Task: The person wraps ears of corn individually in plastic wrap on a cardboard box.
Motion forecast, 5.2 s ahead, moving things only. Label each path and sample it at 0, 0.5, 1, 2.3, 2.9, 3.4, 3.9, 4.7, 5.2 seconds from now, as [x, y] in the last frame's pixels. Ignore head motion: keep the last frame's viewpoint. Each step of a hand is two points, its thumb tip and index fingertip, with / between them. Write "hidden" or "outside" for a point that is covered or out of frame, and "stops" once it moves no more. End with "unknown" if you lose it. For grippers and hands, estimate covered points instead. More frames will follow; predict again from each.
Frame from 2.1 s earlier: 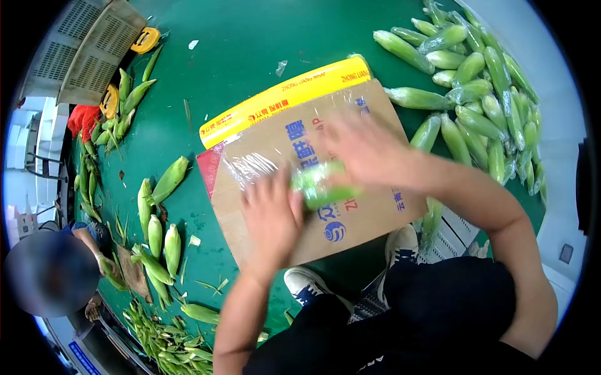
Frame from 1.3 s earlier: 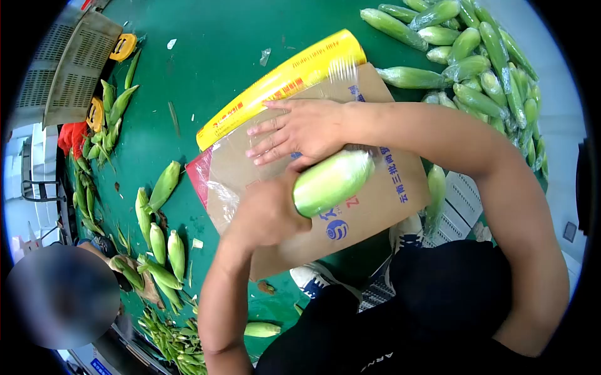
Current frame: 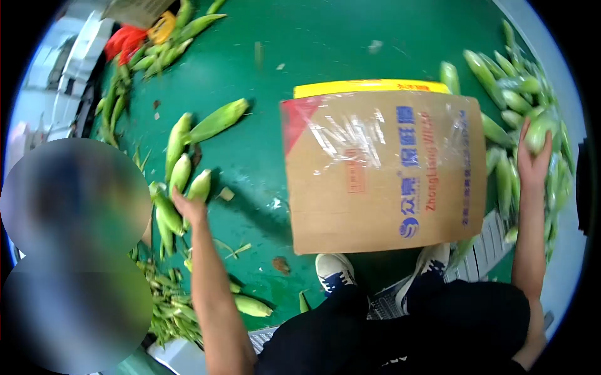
ear of corn in green husk: [539, 131] [527, 101] stops
ear of corn in green husk: [198, 190] [243, 126] [411, 115] [388, 112] [410, 278] [369, 279] [488, 147] hidden hidden
ear of corn in green husk: hidden hidden hidden [199, 156] [199, 156] [199, 156] [199, 156] [421, 90] [422, 113]
left hand: [190, 194]/[173, 185] [265, 154]/[225, 115] [408, 132]/[421, 97] [408, 130]/[424, 81] [398, 291]/[403, 265] [350, 282]/[374, 261] [250, 173]/[255, 163] [390, 109]/[399, 72] [399, 126]/[414, 91]
right hand: [546, 131]/[534, 119] [449, 145]/[461, 151] [439, 134]/[444, 101] [414, 137]/[406, 90] [390, 149]/[365, 126] [412, 292]/[388, 259] [500, 159]/[474, 149] [455, 125]/[456, 133] [449, 103]/[442, 92]

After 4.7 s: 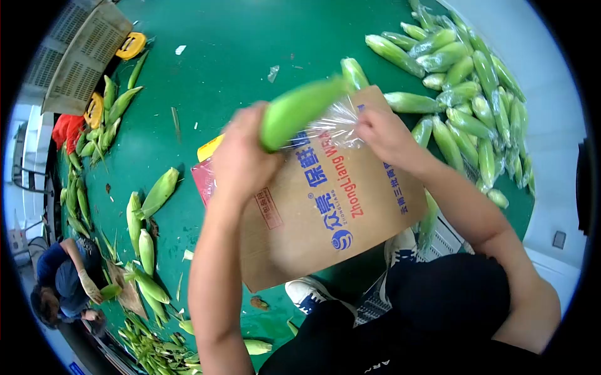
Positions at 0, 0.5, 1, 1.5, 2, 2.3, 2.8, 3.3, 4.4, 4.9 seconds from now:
ear of corn in green husk: [296, 112] [308, 132] [285, 141] [327, 224] [296, 144] [335, 191] [348, 309] [263, 232] hidden hidden
left hand: [272, 144]/[266, 107] [290, 154]/[293, 114] [240, 175]/[232, 157] [318, 249]/[301, 227] [293, 164]/[292, 118] [307, 223]/[302, 190] [331, 332]/[343, 299] [285, 234]/[220, 224] [208, 199]/[205, 198] [158, 210]/[151, 187]
right hand: [353, 125]/[359, 132] [332, 110]/[327, 100] [315, 146]/[306, 111] [348, 231]/[327, 192] [305, 162]/[299, 129] [289, 169]/[262, 160] [314, 231]/[275, 205] [302, 283]/[290, 223] [374, 136]/[373, 135] [384, 161]/[380, 158]

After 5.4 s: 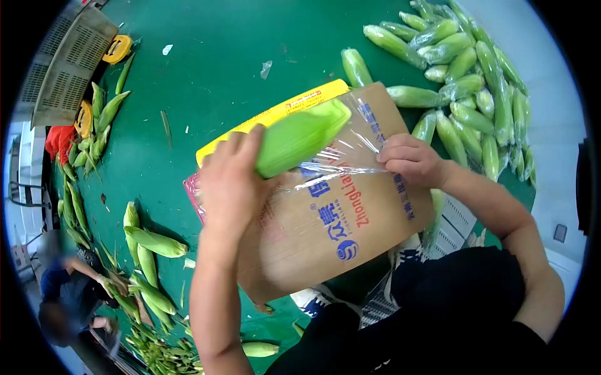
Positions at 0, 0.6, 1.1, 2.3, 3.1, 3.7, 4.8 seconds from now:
ear of corn in green husk: [296, 141] [278, 147] [283, 164] [343, 233] [332, 305] [257, 186] [384, 81]
ear of corn in green husk: [158, 242] [158, 242] [158, 242] [158, 242] [158, 242] [158, 242] [298, 145]
left hand: [273, 172]/[256, 127] [294, 173]/[261, 143] [206, 234]/[199, 223] [326, 264]/[326, 220] [322, 348]/[327, 295] [212, 255]/[214, 217] [279, 182]/[271, 141]
right hand: [392, 168]/[389, 168] [310, 162]/[288, 117] [338, 192]/[303, 152] [300, 210]/[267, 201] [372, 331]/[328, 295] [301, 276]/[283, 195] [404, 127]/[400, 135]

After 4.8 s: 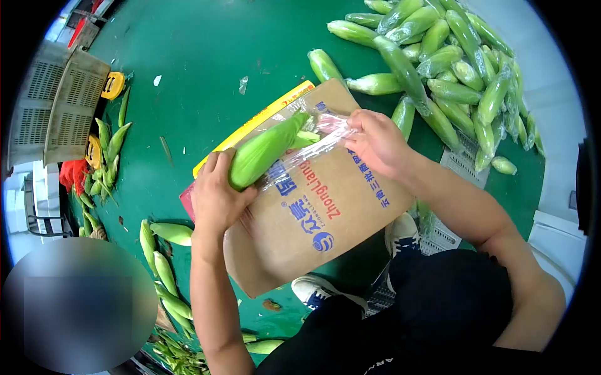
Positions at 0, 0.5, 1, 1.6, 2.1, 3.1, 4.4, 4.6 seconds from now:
ear of corn in green husk: [265, 152] [238, 172] [242, 177] [242, 166] [276, 197] [283, 195] [257, 296] [278, 220]
left hand: [248, 187]/[234, 153] [246, 198]/[203, 170] [189, 250]/[189, 247] [212, 113]/[195, 115] [283, 230]/[247, 186] [266, 235]/[258, 194] [165, 324]/[193, 305] [159, 260]/[178, 236]
right hand: [352, 117]/[348, 126] [268, 179]/[252, 142] [279, 183]/[247, 151] [266, 175]/[247, 143] [281, 211]/[281, 183] [245, 185]/[220, 182] [319, 304]/[276, 265] [339, 245]/[299, 220]

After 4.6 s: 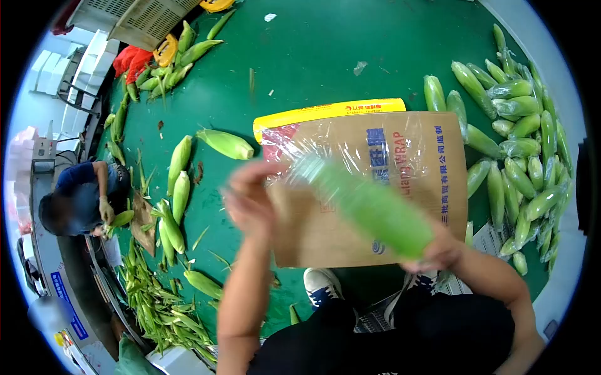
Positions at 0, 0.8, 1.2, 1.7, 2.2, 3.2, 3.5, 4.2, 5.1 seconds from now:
ear of corn in green husk: [368, 206] [451, 131] [475, 103] stops
ear of corn in green husk: [226, 144] [240, 140] [382, 138] [354, 125] [388, 200] [395, 220] [375, 301] [333, 215] hidden
ear of corn in green husk: hidden hidden [211, 196] [211, 196] [211, 196] [211, 196] [211, 196] [211, 196] [371, 116]
left hand: [228, 184]/[262, 170] [255, 151]/[225, 122] [377, 159]/[381, 118] [306, 158]/[305, 139] [368, 209]/[363, 179] [372, 249]/[379, 214] [340, 326]/[363, 289] [298, 180]/[302, 156] [331, 147]/[339, 102]
right hand: [422, 255]/[389, 216] [414, 153]/[430, 154] [421, 146]/[419, 123] [384, 155]/[391, 110] [399, 206]/[400, 160] [358, 177]/[333, 155] [367, 223]/[344, 187] [360, 275]/[354, 202] [435, 158]/[449, 165]

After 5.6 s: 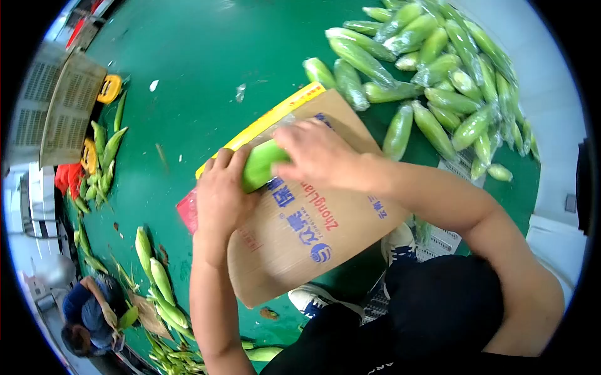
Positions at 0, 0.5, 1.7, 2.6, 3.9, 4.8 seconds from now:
ear of corn in green husk: [261, 164] [238, 164] [289, 209] [273, 295] hidden hidden
ear of corn in green husk: hidden hidden [162, 217] [162, 217] [153, 194] [270, 168]
left hand: [252, 187]/[247, 150] [189, 225]/[185, 219] [269, 246]/[262, 202] [253, 326]/[244, 299] [168, 197]/[143, 188] [275, 186]/[252, 155]
right hand: [278, 167]/[276, 135] [276, 177]/[249, 141] [246, 201]/[215, 191] [294, 286]/[272, 263] [320, 161]/[338, 152] [317, 167]/[329, 127]

